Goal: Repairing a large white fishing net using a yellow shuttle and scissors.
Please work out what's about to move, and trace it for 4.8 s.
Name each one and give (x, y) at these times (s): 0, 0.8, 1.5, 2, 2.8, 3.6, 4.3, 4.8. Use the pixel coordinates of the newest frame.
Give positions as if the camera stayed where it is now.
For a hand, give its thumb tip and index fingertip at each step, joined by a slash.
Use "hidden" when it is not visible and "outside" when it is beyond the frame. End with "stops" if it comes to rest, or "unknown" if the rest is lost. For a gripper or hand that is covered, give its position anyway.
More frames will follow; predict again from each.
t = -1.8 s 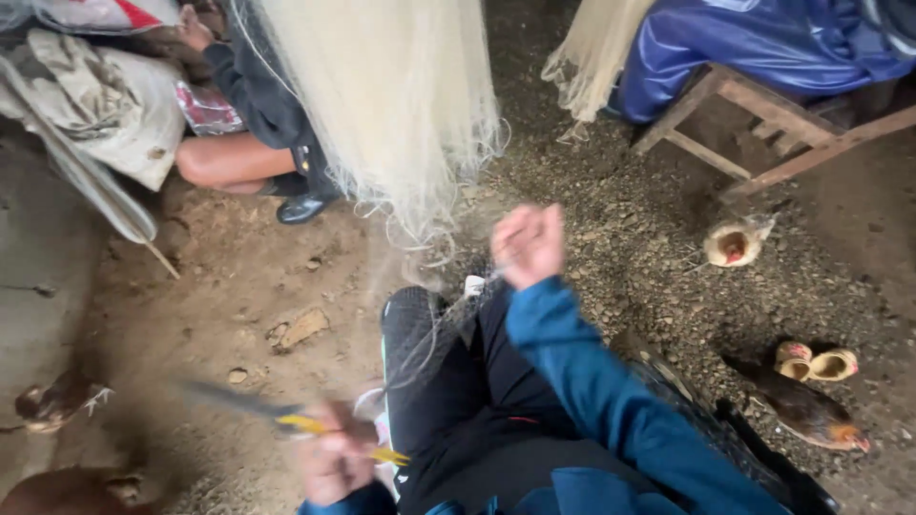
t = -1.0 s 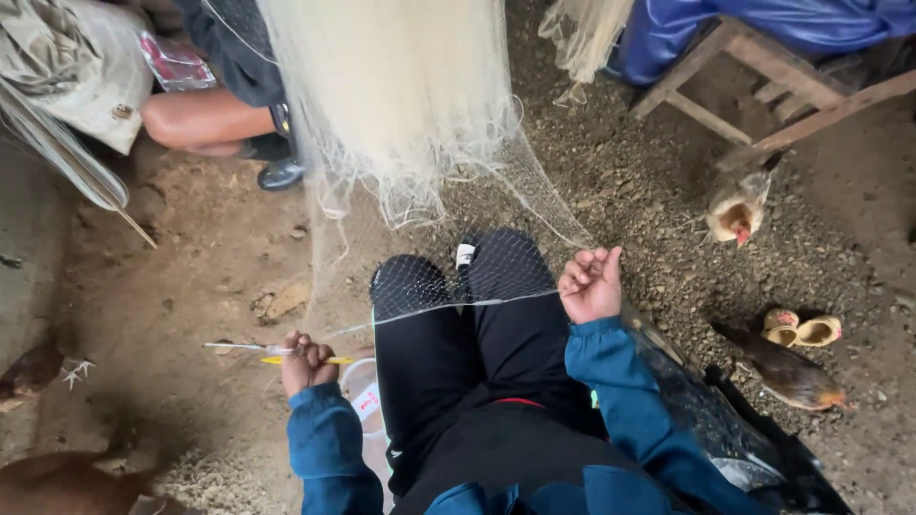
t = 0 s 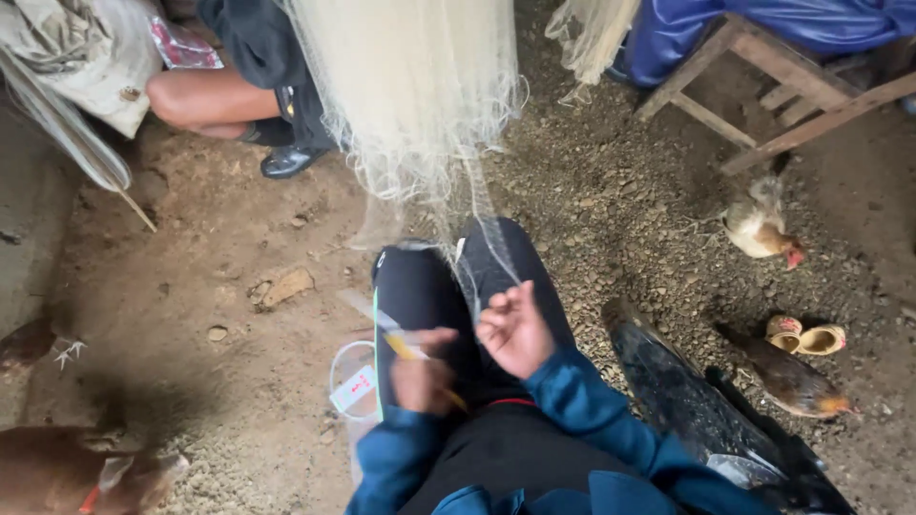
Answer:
large white fishing net: (415, 122) (400, 117) (428, 159) (438, 150) (432, 127) (414, 95) (407, 83) (404, 92)
metal scissors: (386, 325) (298, 337) (114, 418) (205, 367) (205, 358) (231, 325) (356, 289) (227, 334)
yellow netting shuttle: (425, 372) (357, 381) (192, 430) (255, 383) (253, 372) (273, 343) (392, 334) (277, 349)
left hand: (420, 332)/(419, 337) (357, 349)/(354, 353) (178, 398)/(181, 419) (254, 353)/(249, 363) (245, 342)/(241, 355) (284, 317)/(271, 315) (404, 300)/(398, 296) (268, 317)/(267, 327)
right hand: (530, 282)/(514, 294) (581, 214)/(529, 204) (767, 235)/(761, 208) (693, 256)/(681, 246) (719, 259)/(736, 231) (611, 236)/(595, 227) (544, 217)/(528, 219) (695, 169)/(682, 164)

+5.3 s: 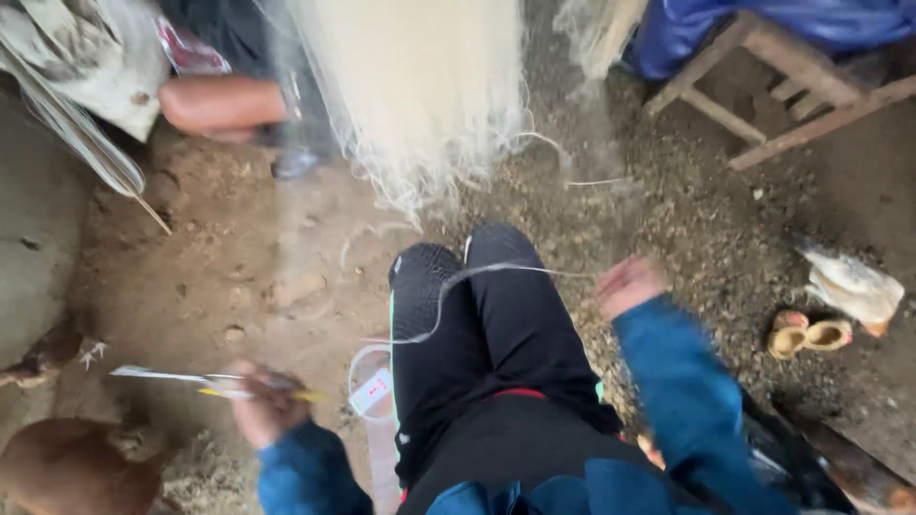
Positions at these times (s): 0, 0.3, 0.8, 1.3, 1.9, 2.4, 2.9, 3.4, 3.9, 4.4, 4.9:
large white fishing net: (429, 129) (411, 106) (394, 127) (389, 160) (439, 172) (458, 160) (459, 166) (451, 168) (446, 160) (435, 116) (419, 90)
metal scissors: (203, 379) (308, 367) (212, 446) outside (251, 386) (261, 353) (259, 351) (262, 346) (262, 342) (262, 355) (240, 358)
yellow netting shuttle: (258, 393) (362, 402) (306, 458) outside (294, 398) (298, 362) (298, 361) (301, 357) (302, 355) (302, 366) (282, 367)
left hand: (252, 358)/(259, 380) (372, 375)/(363, 371) (300, 446)/(289, 437) (274, 513)/(266, 503) (284, 370)/(280, 381) (288, 335)/(287, 343) (289, 334)/(286, 341) (293, 331)/(290, 339) (292, 326)/(292, 339) (295, 339)/(285, 355) (274, 340)/(266, 349)
right hand: (610, 269)/(611, 284) (441, 290)/(403, 343) (467, 259)/(439, 279) (451, 257)/(416, 276) (753, 275)/(730, 285) (736, 267)/(710, 279) (756, 279)/(728, 292) (758, 282)/(729, 293) (740, 280)/(711, 294) (710, 268)/(687, 276) (689, 245)/(680, 233)

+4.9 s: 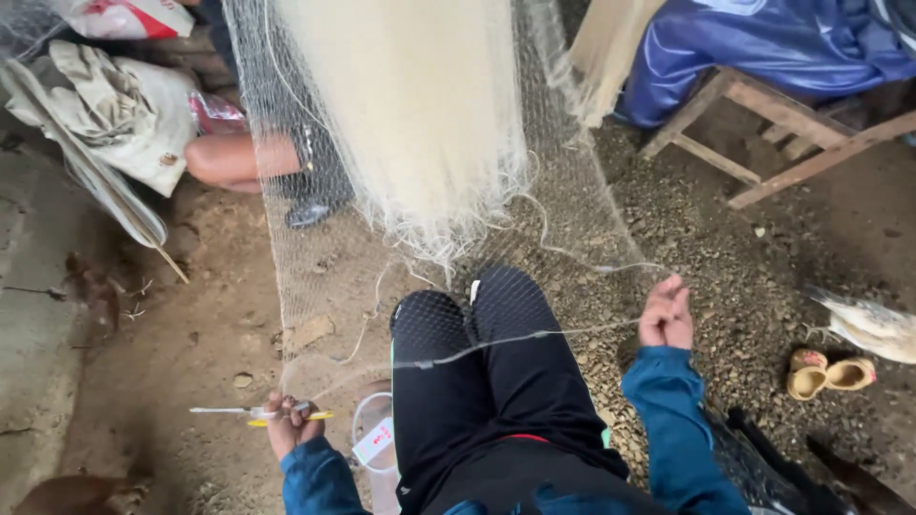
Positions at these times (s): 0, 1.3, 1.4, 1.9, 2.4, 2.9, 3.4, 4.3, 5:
large white fishing net: (422, 157) (411, 158) (419, 162) (444, 155) (446, 156) (438, 164) (435, 167) (455, 174) (415, 125)
metal scissors: (250, 411) (215, 458) (223, 450) (252, 397) (270, 390) (257, 398) (315, 383) (340, 395) (472, 342)
yellow netting shuttle: (291, 419) (272, 466) (267, 457) (287, 410) (302, 404) (289, 410) (327, 403) (334, 406) (433, 360)
left hand: (284, 393)/(276, 402) (250, 438)/(245, 457) (254, 432)/(245, 453) (282, 382)/(276, 397) (300, 378)/(295, 391) (284, 387)/(282, 387) (340, 385)/(333, 391) (351, 410)/(350, 394) (470, 379)/(478, 347)
right hand: (685, 293)/(676, 281) (726, 246)/(709, 255) (758, 270)/(741, 271) (788, 307)/(769, 308) (791, 296)/(773, 297) (778, 289)/(756, 291) unknown

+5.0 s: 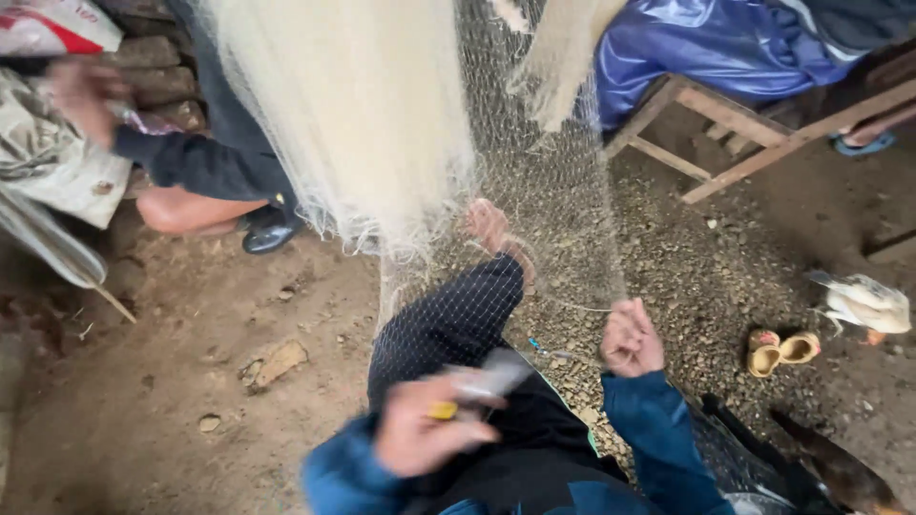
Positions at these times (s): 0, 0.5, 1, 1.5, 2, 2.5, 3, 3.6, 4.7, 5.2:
large white fishing net: (394, 150) (381, 154) (376, 159) (375, 147) (429, 155) (464, 157) (413, 153) (418, 162) (392, 166) (404, 163)
metal scissors: (484, 386) (602, 395) (582, 397) (549, 401) (512, 403) (308, 405) (464, 296) (417, 302) (455, 317) (453, 313)
yellow netting shuttle: (444, 411) (567, 399) (541, 402) (524, 404) (489, 432) (391, 437) (445, 340) (406, 335) (430, 355) (430, 354)
left hand: (487, 428)/(490, 391) (583, 408)/(579, 389) (567, 430)/(586, 403) (553, 438)/(579, 410) (527, 469)/(546, 427) (347, 458)/(404, 407) (482, 323)/(470, 309) (450, 313)/(434, 298) (475, 345)/(462, 309) (479, 342)/(464, 309)
right hand: (641, 300)/(633, 311) (654, 304)/(630, 301) (529, 235)/(448, 255) (631, 194)/(618, 191) (678, 201)/(681, 201) (724, 200)/(710, 194) (675, 247)/(663, 242) (804, 183)/(793, 177) (638, 194)/(596, 192) (598, 218)/(616, 226)

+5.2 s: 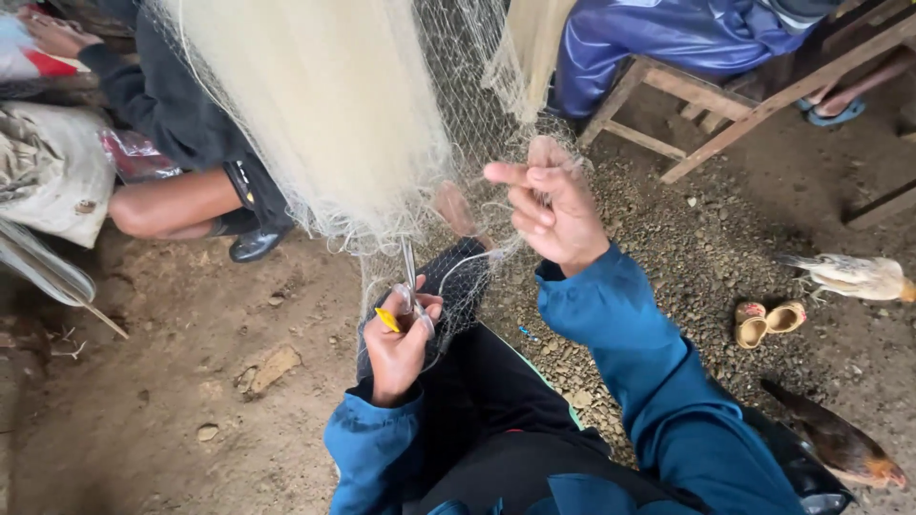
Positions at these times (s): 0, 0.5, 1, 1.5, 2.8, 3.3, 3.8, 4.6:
large white fishing net: (343, 136) (359, 147) (354, 149) (353, 146) (357, 152) (359, 150) (365, 142) (365, 189)
metal scissors: (411, 283) (354, 302) (445, 312) (481, 300) (501, 292) (502, 291) (489, 292) (450, 472)
yellow netting shuttle: (391, 323) (361, 328) (415, 333) (451, 332) (474, 326) (475, 324) (468, 325) (442, 498)
left hand: (438, 309)/(422, 279) (405, 322)/(403, 287) (477, 347)/(480, 318) (508, 349)/(511, 317) (521, 328)/(535, 322) (522, 327)/(536, 321) (509, 328)/(530, 320) (417, 489)/(418, 470)
right hand: (527, 173)/(545, 180) (531, 179)/(538, 169) (510, 184)/(505, 168) (530, 184)/(524, 181) (523, 184)/(522, 179) (530, 180)/(526, 175) (574, 143)/(565, 143) (537, 167)/(534, 175)

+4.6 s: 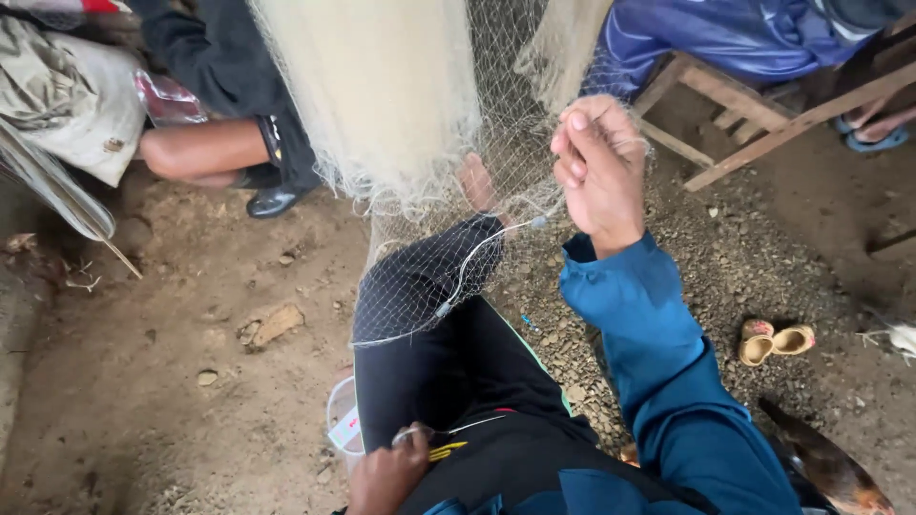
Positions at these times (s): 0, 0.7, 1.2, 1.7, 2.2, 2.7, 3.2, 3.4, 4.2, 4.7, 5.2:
large white fishing net: (401, 122) (388, 112) (392, 111) (395, 109) (408, 89) (399, 93) (401, 84) (402, 84) (405, 94) (385, 83) (371, 56)
metal scissors: (444, 432) (426, 436) (422, 439) (393, 333) (463, 237) (482, 175) (482, 166) (481, 164) (437, 424) (422, 437) (437, 414)
yellow netting shuttle: (434, 455) (426, 458) (419, 453) (358, 370) (405, 266) (433, 200) (437, 194) (435, 193) (427, 437) (418, 465) (397, 301)
left hand: (410, 443)/(413, 425) (395, 454)/(400, 426) (410, 477)/(406, 438) (412, 397)/(432, 374) (431, 289)/(422, 303) (435, 225)/(391, 215) (435, 217)/(393, 209) (437, 211)/(396, 210) (409, 449)/(404, 433) (413, 453)/(416, 431) (427, 301)/(424, 261)
right hand: (574, 118)/(570, 126) (526, 141)/(523, 133) (540, 137)/(542, 128) (546, 134)/(546, 111) (550, 137)/(547, 127) (543, 139)/(543, 130) (542, 139)/(541, 129) (542, 140)/(544, 127) (553, 122)/(547, 114) (524, 128)/(515, 115) (551, 129)/(547, 120)

